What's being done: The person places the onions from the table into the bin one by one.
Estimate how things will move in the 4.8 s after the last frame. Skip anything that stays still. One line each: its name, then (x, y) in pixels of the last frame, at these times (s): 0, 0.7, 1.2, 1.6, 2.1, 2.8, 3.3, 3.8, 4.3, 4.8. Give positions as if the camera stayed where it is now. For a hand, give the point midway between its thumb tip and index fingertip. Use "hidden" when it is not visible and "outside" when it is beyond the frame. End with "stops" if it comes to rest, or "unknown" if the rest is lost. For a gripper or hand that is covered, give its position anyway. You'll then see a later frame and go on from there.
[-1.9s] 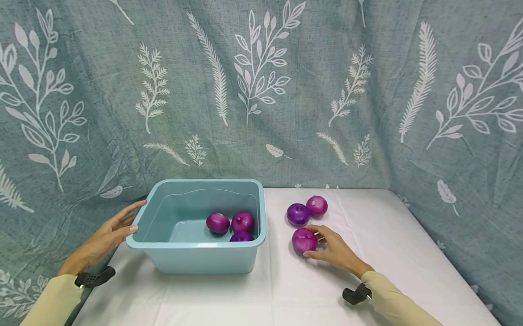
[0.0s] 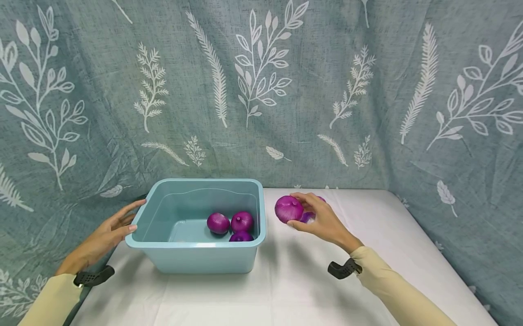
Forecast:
large magenta onion: (288, 209) (278, 206) (268, 205) (261, 206) (241, 231) (215, 244) stops
right hand: (294, 208) (284, 205) (274, 204) (267, 205) (261, 209) (298, 200) (317, 201) (320, 205) stops

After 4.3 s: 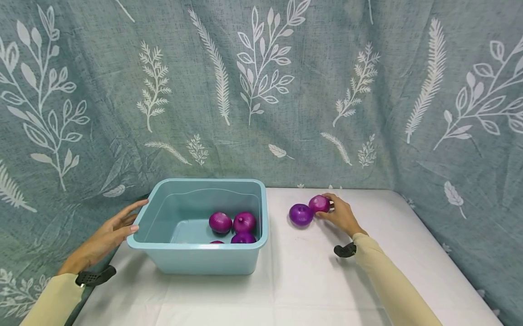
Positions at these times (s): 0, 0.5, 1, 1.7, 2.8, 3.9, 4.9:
magenta onion with a pale patch: (320, 205) (322, 205) (324, 203) (318, 201) (294, 199) (270, 198) (231, 227)
right hand: (323, 203) (327, 204) (328, 202) (322, 200) (300, 198) (280, 198) (270, 204)

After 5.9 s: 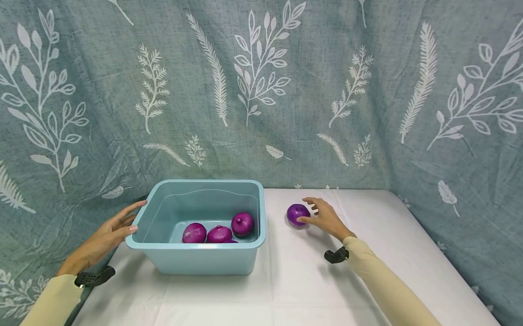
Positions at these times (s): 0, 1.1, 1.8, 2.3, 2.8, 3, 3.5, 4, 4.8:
dark purple onion: (297, 215) (298, 213) (299, 208) (300, 205) (296, 201) (294, 199) (285, 196) (277, 194) (261, 197)
right hand: (305, 207) (304, 211) (305, 207) (306, 204) (302, 200) (301, 198) (293, 195) (285, 193) (270, 196)

